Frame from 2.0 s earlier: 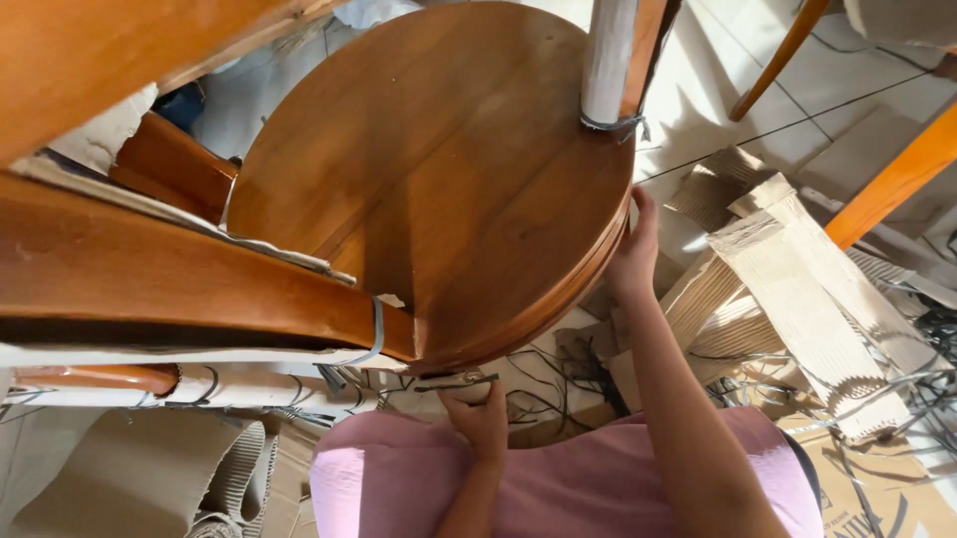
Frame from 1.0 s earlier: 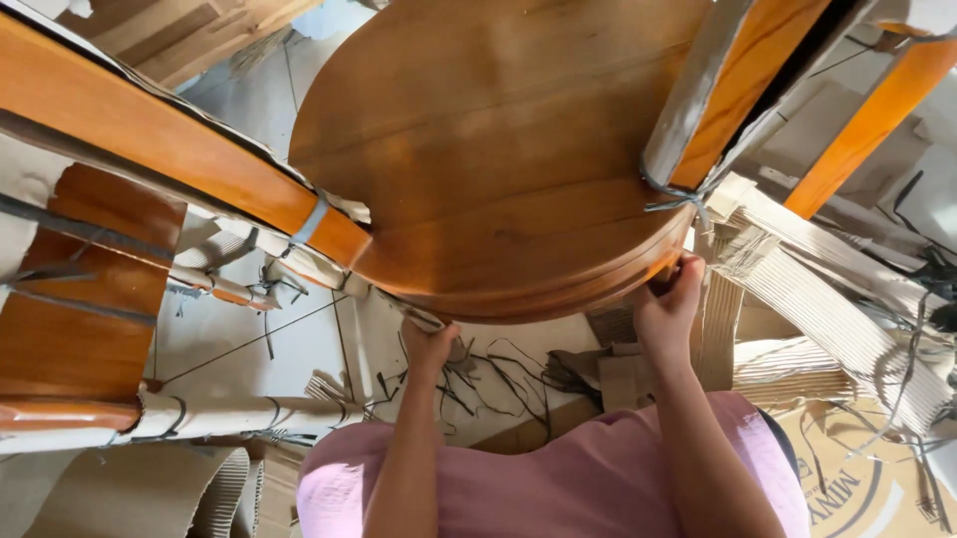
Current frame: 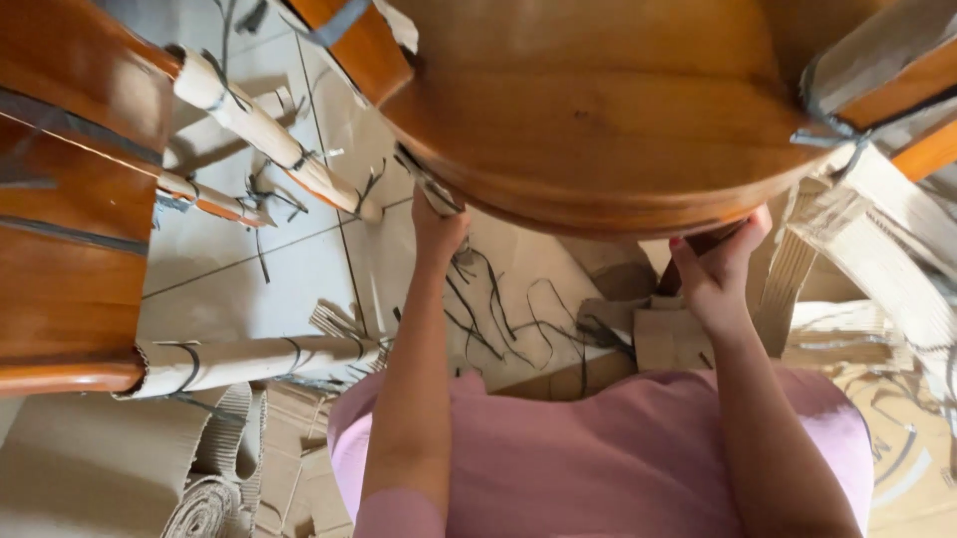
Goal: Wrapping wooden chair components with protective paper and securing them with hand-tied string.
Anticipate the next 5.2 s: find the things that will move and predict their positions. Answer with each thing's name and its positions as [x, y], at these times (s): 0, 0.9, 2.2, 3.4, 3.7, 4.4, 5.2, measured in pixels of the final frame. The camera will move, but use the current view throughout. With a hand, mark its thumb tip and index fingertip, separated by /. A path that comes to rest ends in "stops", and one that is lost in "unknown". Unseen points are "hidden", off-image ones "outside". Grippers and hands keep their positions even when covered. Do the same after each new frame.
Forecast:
round-seat wooden chair: [591, 82] [574, 176] [571, 215] stops
small metal snips: [429, 182] [610, 334] hidden hidden hidden hidden hidden
corrugated paper strip: [670, 336] [670, 336] [609, 334] [569, 345] [552, 305] [616, 408] [582, 374]
left hand: [458, 218]/[426, 163] [609, 334]/[611, 317] [550, 341]/[560, 328] [525, 352]/[523, 336] [517, 353]/[523, 336] [573, 459]/[581, 382] [601, 415]/[574, 381]
right hand: [679, 236]/[742, 193] [652, 259]/[680, 251] [634, 307]/[685, 284] [562, 371]/[617, 353] [583, 333]/[600, 304] [588, 427]/[569, 409] [600, 399]/[582, 341]

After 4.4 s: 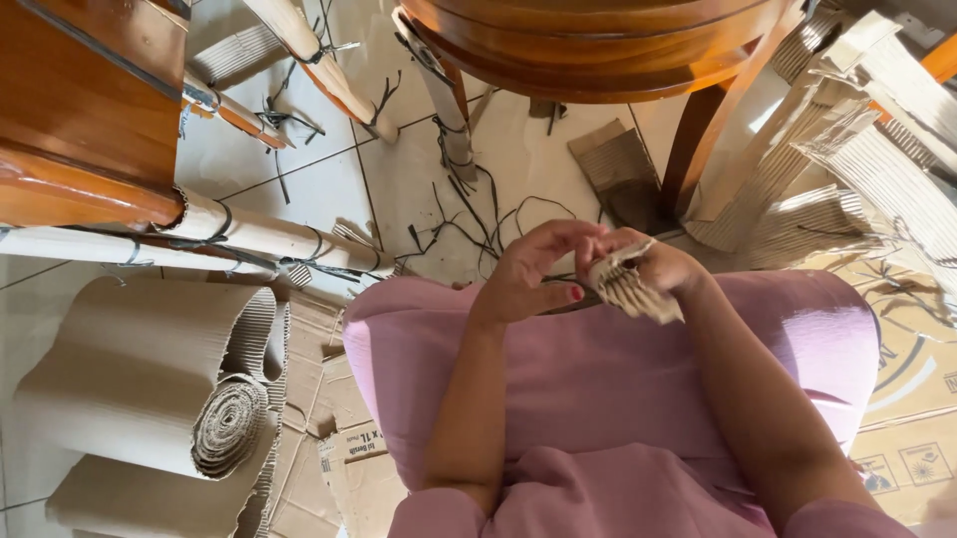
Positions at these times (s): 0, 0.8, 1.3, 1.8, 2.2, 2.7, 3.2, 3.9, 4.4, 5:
corrugated paper strip: [631, 281] [601, 228] [666, 179] [702, 137] [717, 161] [732, 163] [729, 120] [720, 128] [717, 131] [706, 136]
left hand: [589, 296]/[599, 226] [619, 241]/[594, 213] [632, 200]/[584, 167] [648, 158]/[665, 118] [661, 154]/[699, 147] [694, 148]/[713, 136] [702, 134]/[688, 127] [696, 160]/[684, 133] [628, 237]/[632, 215] [580, 210]/[578, 203]
right hand: [603, 297]/[585, 280] [616, 265]/[601, 210] [686, 183]/[770, 162] [700, 157]/[738, 117] [750, 147]/[738, 155] [747, 149]/[763, 149] [731, 114]/[805, 80] [752, 100]/[771, 107] [663, 157]/[734, 108] [662, 162]/[698, 140]

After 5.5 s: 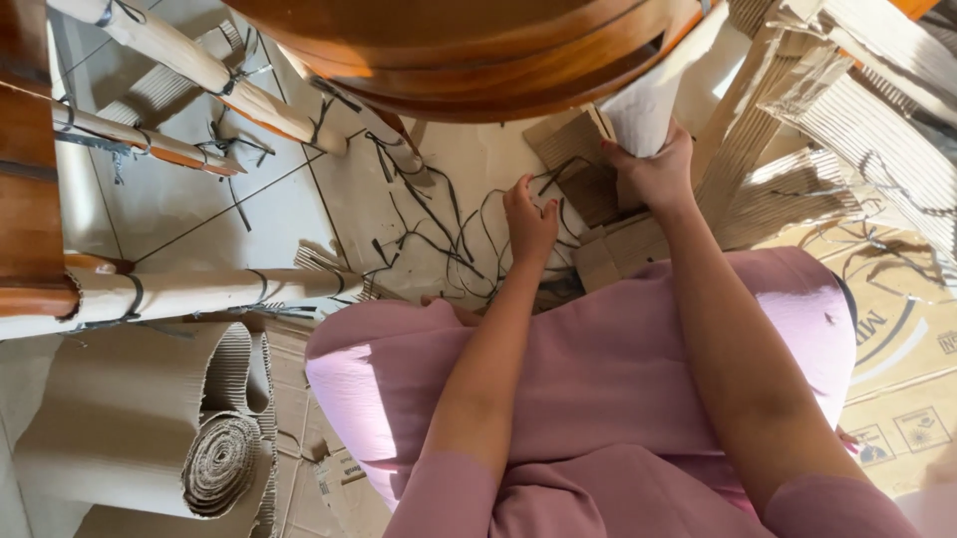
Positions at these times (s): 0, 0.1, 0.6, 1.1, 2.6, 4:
corrugated paper strip: [646, 112] [648, 115] [648, 112] [605, 130] [589, 171] [585, 136]
gray plastic string: [556, 175] [556, 175] [554, 191] [471, 222] [661, 211] [538, 159]
left hand: [551, 201]/[530, 176] [552, 198]/[531, 172] [554, 198]/[552, 196] [462, 208]/[459, 203] [560, 214]/[524, 197] [555, 137]/[520, 110]
right hand: [607, 144]/[636, 134] [605, 143]/[633, 131] [609, 136]/[634, 125] [575, 161]/[595, 152] [738, 218]/[738, 224] [544, 146]/[570, 105]

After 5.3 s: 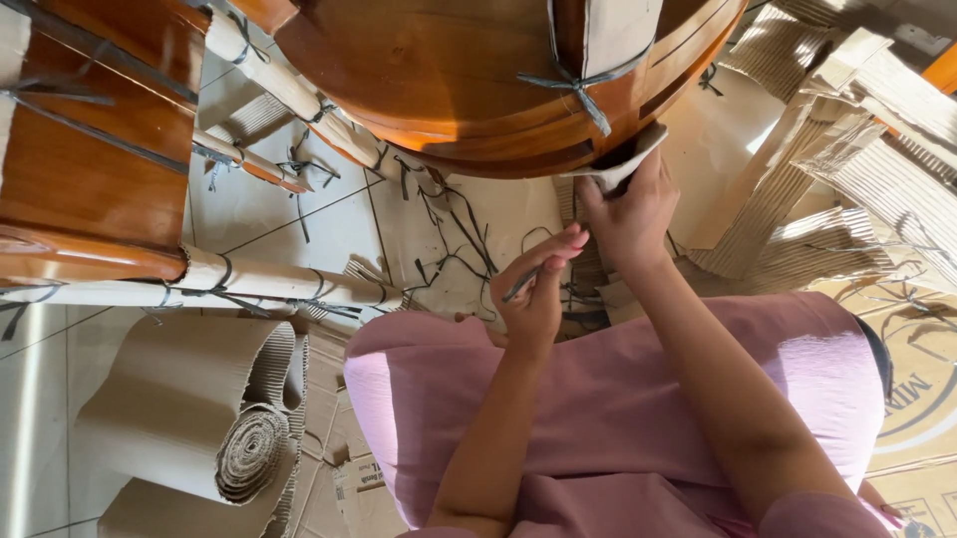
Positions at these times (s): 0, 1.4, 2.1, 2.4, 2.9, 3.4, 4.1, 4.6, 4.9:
corrugated paper strip: [621, 167] [641, 159] stops
gray plastic string: [541, 269] [669, 194] [673, 161] [673, 177] [634, 198] [629, 210] [625, 196] [634, 193] [636, 189]
left hand: [564, 256]/[577, 249] [639, 180]/[648, 172] [641, 188]/[652, 181] [646, 193]/[657, 189] [627, 189]/[646, 188] [629, 195]/[646, 195] [614, 204]/[634, 202] [628, 212]/[635, 220] [633, 213]/[636, 227]
right hand: [590, 169]/[623, 161] [661, 163]/[654, 139] [655, 205]/[651, 213] [652, 204]/[647, 207] [657, 188]/[654, 188] [641, 195]/[643, 195] [625, 211]/[646, 190] [641, 187]/[645, 182] [645, 182]/[651, 171]

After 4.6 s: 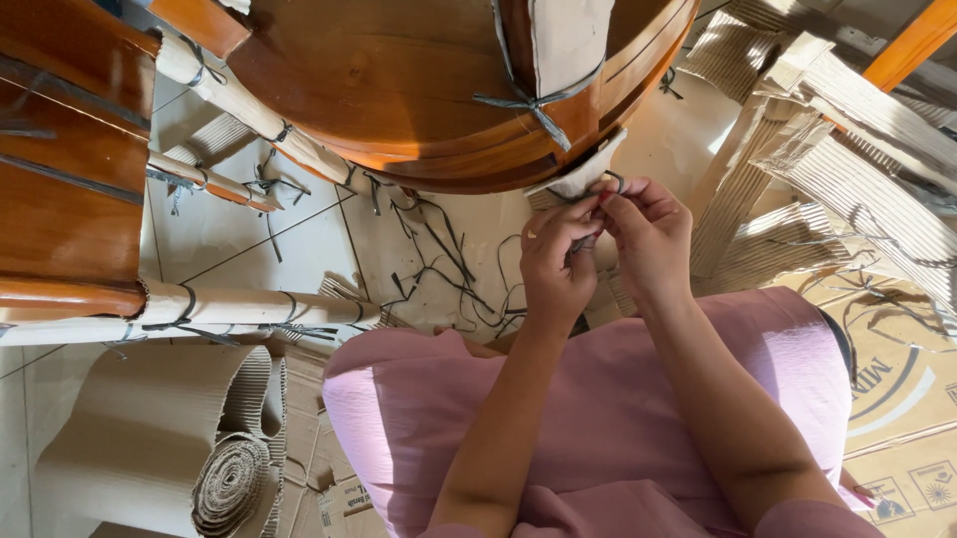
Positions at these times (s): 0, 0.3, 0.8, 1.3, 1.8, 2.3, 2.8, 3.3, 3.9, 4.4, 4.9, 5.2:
gray plastic string: [598, 202] [600, 197] [593, 196] [580, 204] [580, 203] [577, 195] [586, 196] [579, 214] [557, 195] [555, 191] [574, 194] [572, 195]
left hand: [593, 220]/[600, 229] [598, 222]/[601, 235] [593, 221]/[592, 237] [547, 212]/[542, 221] [541, 205]/[533, 213] [549, 204]/[546, 204] [569, 207]/[577, 211] [590, 221]/[595, 193] [572, 208]/[585, 205] [580, 193]/[566, 205] [570, 218]/[556, 203] [564, 212]/[544, 233]
right hand: [605, 194]/[609, 190] [609, 189]/[614, 178] [598, 196]/[612, 176] [623, 186]/[627, 198] [611, 192]/[610, 206] [614, 179]/[608, 194] [619, 180]/[615, 202] [571, 232]/[567, 242] [587, 200]/[580, 208] [605, 205]/[586, 213] [597, 204]/[583, 205] [587, 203]/[581, 204]

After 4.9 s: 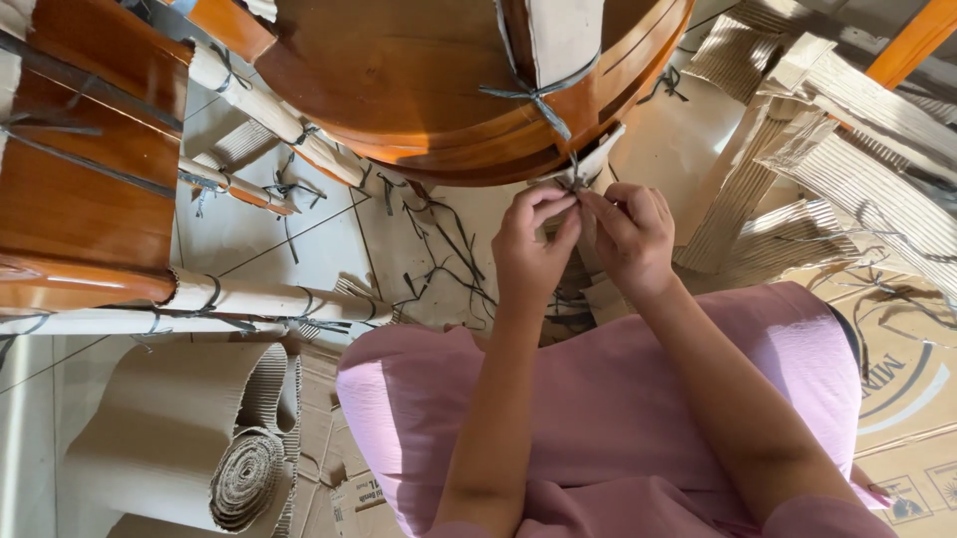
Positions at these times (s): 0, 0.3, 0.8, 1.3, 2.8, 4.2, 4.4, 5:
gray plastic string: hidden hidden hidden hidden [561, 294] [654, 237] [695, 186] [620, 178]
left hand: [574, 209]/[560, 195] [567, 203]/[549, 222] [578, 203]/[538, 187] [558, 216]/[524, 229] [516, 273]/[523, 259] [528, 263]/[535, 259] [532, 267]/[539, 259] [552, 229]/[513, 199]
right hand: [599, 195]/[586, 197] [590, 194]/[584, 196] [585, 201]/[583, 198] [590, 194]/[589, 201] [575, 305]/[582, 298] [684, 233]/[675, 244] [722, 201]/[715, 207] [645, 179]/[631, 176]

